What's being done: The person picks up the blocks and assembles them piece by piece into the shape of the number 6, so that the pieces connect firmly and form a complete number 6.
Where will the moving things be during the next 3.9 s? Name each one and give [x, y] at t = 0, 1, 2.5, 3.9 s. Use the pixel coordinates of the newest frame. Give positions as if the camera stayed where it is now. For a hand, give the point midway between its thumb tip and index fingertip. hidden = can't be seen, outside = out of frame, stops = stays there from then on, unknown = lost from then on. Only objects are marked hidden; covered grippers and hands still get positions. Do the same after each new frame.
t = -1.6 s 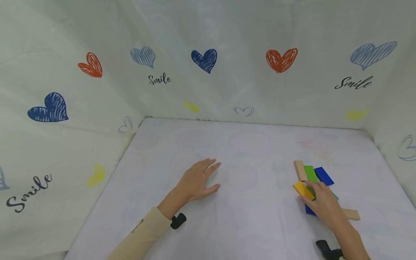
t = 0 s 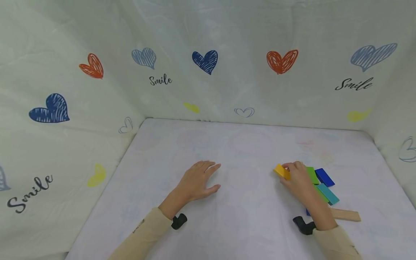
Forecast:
yellow block: [283, 172] [244, 155] [222, 165] [223, 164]
right hand: [283, 175] [243, 157] [223, 162] [281, 163]

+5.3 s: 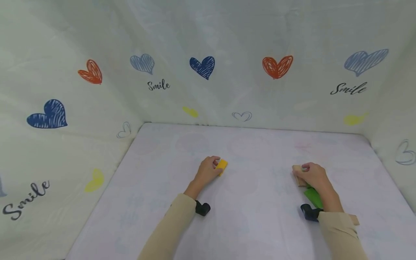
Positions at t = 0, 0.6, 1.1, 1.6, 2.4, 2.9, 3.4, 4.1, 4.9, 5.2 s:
plain wooden block: [299, 176] [298, 176] [298, 176] [298, 176] [289, 167] [276, 161] [263, 157] [246, 153] [237, 148] [237, 148]
right hand: [300, 171] [300, 172] [300, 173] [300, 172] [292, 163] [281, 158] [270, 151] [253, 148] [244, 148] [241, 147]

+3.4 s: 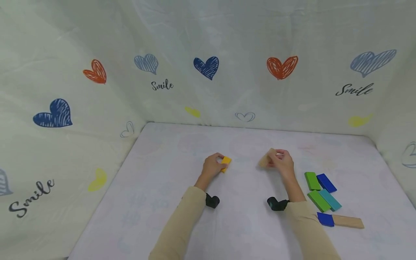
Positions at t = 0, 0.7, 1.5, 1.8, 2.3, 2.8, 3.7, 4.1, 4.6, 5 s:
plain wooden block: [266, 158] [249, 153] [240, 149] stops
right hand: [274, 152] [256, 149] [247, 148] [245, 147] [242, 147] [240, 147] [241, 146] [242, 146] [245, 150] [252, 157]

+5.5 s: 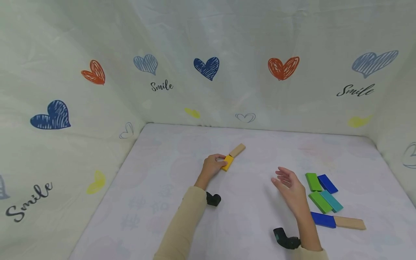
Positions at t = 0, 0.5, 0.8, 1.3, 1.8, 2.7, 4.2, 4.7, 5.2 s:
green block: [320, 202] [320, 202] [320, 202] [320, 202] [319, 201] [318, 202] [287, 192] [270, 191] [256, 191]
right hand: [276, 174] [306, 186] [318, 192] [327, 201] [323, 205] [321, 205] [289, 196] [271, 194] [257, 194]

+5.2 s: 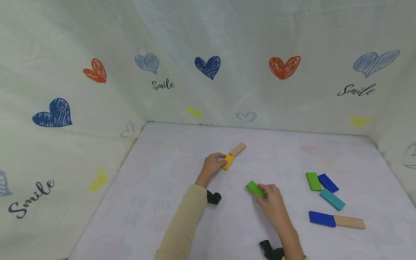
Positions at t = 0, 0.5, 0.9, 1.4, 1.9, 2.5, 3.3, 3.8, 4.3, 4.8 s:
green block: [256, 190] [242, 189] [235, 185] [229, 183] [224, 182] [224, 178] stops
right hand: [257, 193] [242, 192] [234, 188] [227, 185] [226, 185] [225, 180] stops

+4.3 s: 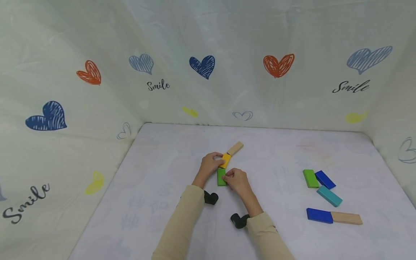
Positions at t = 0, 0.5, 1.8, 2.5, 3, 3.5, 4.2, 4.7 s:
dark blue block: [320, 216] [320, 216] [320, 216] [320, 216] [319, 215] [319, 215] [318, 215] [305, 210]
right hand: [223, 179] [223, 179] [274, 191] [321, 215] [324, 218] [324, 219] [322, 218] [310, 217]

